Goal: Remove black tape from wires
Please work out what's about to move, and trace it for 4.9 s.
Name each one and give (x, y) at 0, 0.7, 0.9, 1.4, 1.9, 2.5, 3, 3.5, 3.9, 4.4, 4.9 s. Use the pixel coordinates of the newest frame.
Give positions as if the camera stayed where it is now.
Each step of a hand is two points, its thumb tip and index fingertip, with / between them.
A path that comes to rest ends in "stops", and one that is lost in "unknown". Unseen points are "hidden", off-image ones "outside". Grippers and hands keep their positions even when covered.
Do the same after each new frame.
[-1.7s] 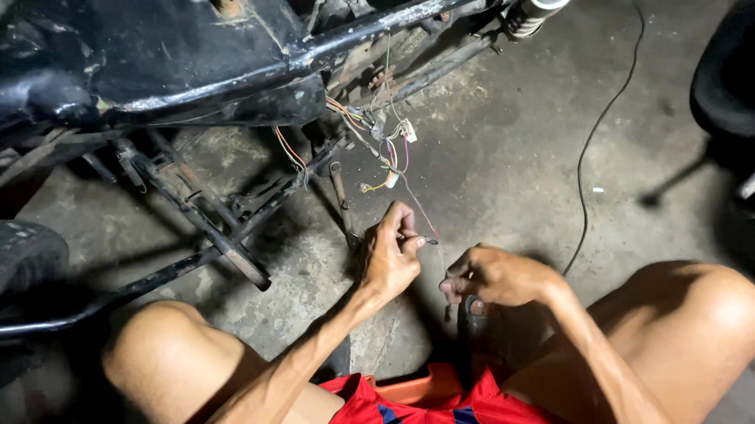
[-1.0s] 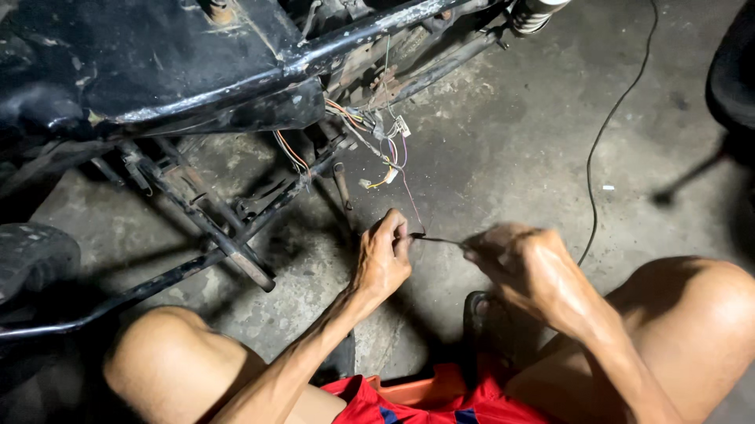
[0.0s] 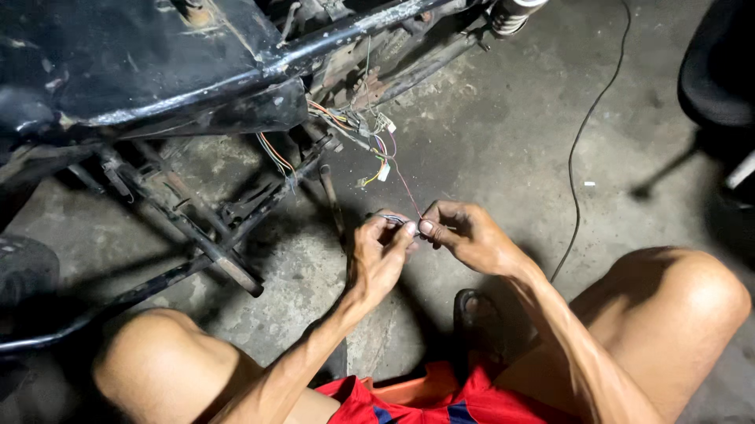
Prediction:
strip of black electrical tape: (407, 225) (417, 239) (424, 232) (412, 227) (422, 248) (415, 233) (378, 215) (414, 228) (418, 226) (368, 207) (414, 226)
left hand: (410, 224)/(412, 224) (420, 245)/(420, 269) (411, 237)/(414, 266) (402, 226)/(403, 237) (406, 231)/(404, 238) (409, 225)/(405, 231) (404, 229)/(407, 224) (417, 243)/(412, 244) (417, 239)/(407, 246) (418, 249)/(415, 251) (405, 222)/(410, 229)
right hand: (420, 227)/(424, 236) (418, 220)/(416, 222) (428, 210)/(423, 213) (410, 234)/(406, 233) (428, 257)/(432, 281) (405, 255)/(409, 256) (401, 210)/(396, 229) (431, 192)/(422, 188) (443, 221)/(431, 226) (375, 225)/(366, 219) (422, 218)/(409, 214)

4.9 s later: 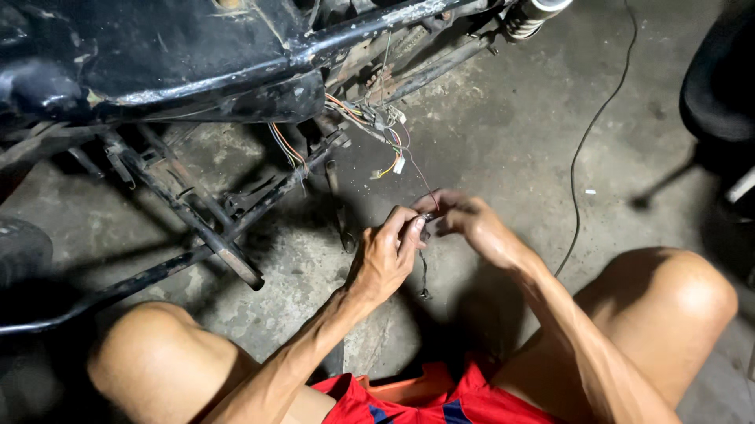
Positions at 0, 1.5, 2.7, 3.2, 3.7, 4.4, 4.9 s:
strip of black electrical tape: (426, 226) (438, 218) (399, 200) (408, 208) (417, 212) (408, 216) (411, 233)
left hand: (418, 222)/(422, 229) (409, 235)/(438, 203) (401, 190)/(395, 196) (398, 204)/(393, 183) (412, 218)/(419, 195) (402, 217)/(407, 192) (404, 215)/(408, 215)
right hand: (435, 218)/(421, 214) (440, 230)/(440, 225) (405, 222)/(406, 212) (404, 228)/(408, 212) (419, 218)/(414, 210) (419, 227)/(415, 220) (421, 254)/(417, 249)

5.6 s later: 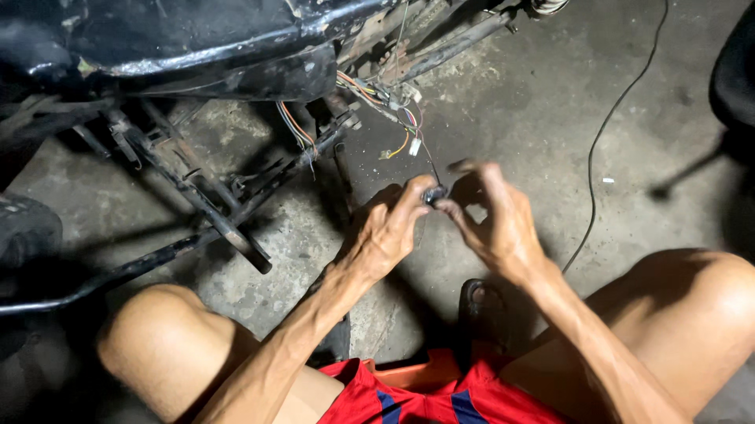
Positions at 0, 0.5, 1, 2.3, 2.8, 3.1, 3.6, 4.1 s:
strip of black electrical tape: (433, 196) (435, 204) (429, 196) (429, 202) (431, 190) (438, 197) (421, 197) (441, 181)
left hand: (419, 212)/(434, 184) (432, 211)/(447, 179) (417, 195)/(417, 177) (420, 201)/(432, 194) (419, 207)/(436, 210) (424, 202)/(427, 211) (406, 185)/(403, 190) (420, 201)/(444, 207)
right hand: (438, 203)/(457, 178) (437, 197)/(434, 189) (448, 178)/(438, 163) (437, 204)/(445, 209) (434, 184)/(456, 161) (427, 179)/(426, 180) (429, 210)/(442, 163) (432, 171)/(462, 158)

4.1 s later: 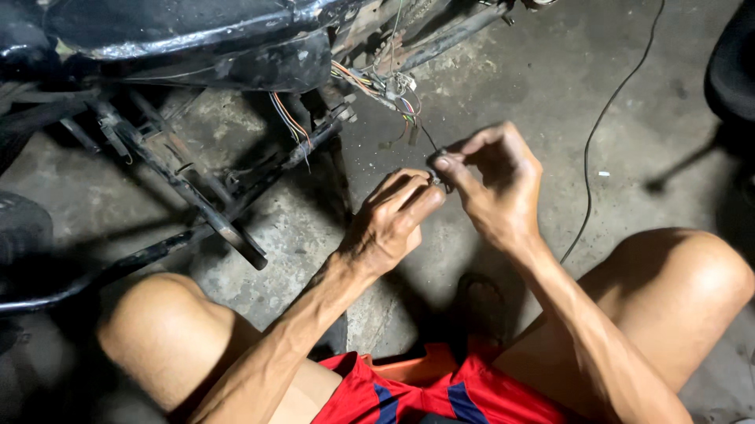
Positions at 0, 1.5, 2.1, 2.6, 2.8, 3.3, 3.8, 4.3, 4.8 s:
strip of black electrical tape: (439, 172) (514, 145) (477, 158) (437, 242) stops
multicolored wire harness with white connectors: (410, 115) (406, 120) (426, 120) (417, 122) (420, 120) (418, 121) (412, 123) (393, 140) (385, 147)
left hand: (418, 193)/(442, 199) (419, 204)/(434, 207) (438, 194)/(436, 182) (425, 185)/(427, 179) (427, 184)/(428, 178) (420, 192)/(424, 186) (398, 166)/(398, 155) (388, 196)/(389, 193) (335, 177)/(336, 172)
right hand: (430, 162)/(461, 149) (527, 141)/(537, 142) (495, 166)/(490, 156) (448, 176)/(446, 174) (450, 171)/(447, 169) (453, 179)/(452, 174) (458, 193)/(448, 186) (418, 156)/(430, 139) (413, 168)/(409, 174)

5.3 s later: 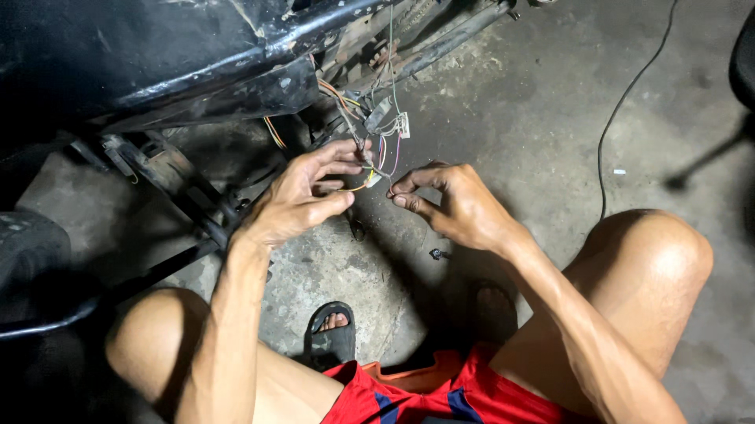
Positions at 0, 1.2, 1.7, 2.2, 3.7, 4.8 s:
multicolored wire harness with white connectors: (372, 166) (379, 151) (378, 159) (392, 149) (379, 143) (385, 151)
left hand: (359, 198)/(360, 147) (389, 160)/(380, 133) (385, 164)/(393, 144) (387, 161)/(393, 141) (371, 142)/(376, 128) (389, 158)/(365, 131)
right hand: (392, 198)/(392, 202) (416, 143)/(404, 147) (406, 151)/(394, 149) (401, 161)/(398, 153) (385, 159)/(378, 161) (417, 141)/(408, 145)

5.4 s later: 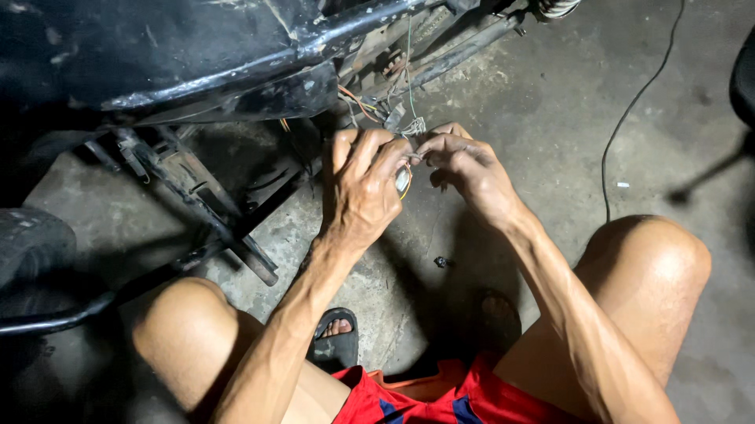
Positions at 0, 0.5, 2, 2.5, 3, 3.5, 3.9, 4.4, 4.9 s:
multicolored wire harness with white connectors: (409, 157) (410, 155) (404, 159) (397, 154) (384, 148) (401, 142) (402, 146) (389, 149) (398, 138)
left hand: (392, 156)/(412, 152) (412, 161)/(414, 156) (378, 150)/(390, 134) (383, 154)/(384, 144) (370, 141)/(374, 144) (371, 138)/(369, 118) (387, 142)/(366, 124) (390, 158)/(374, 151) (390, 142)/(400, 117)
right hand: (433, 160)/(423, 165) (423, 162)/(420, 155) (427, 165)/(425, 159) (395, 162)/(402, 149) (393, 161)/(390, 160) (407, 159)/(403, 158) (408, 159)/(399, 164) (402, 163)/(401, 152) (408, 144)/(400, 170)

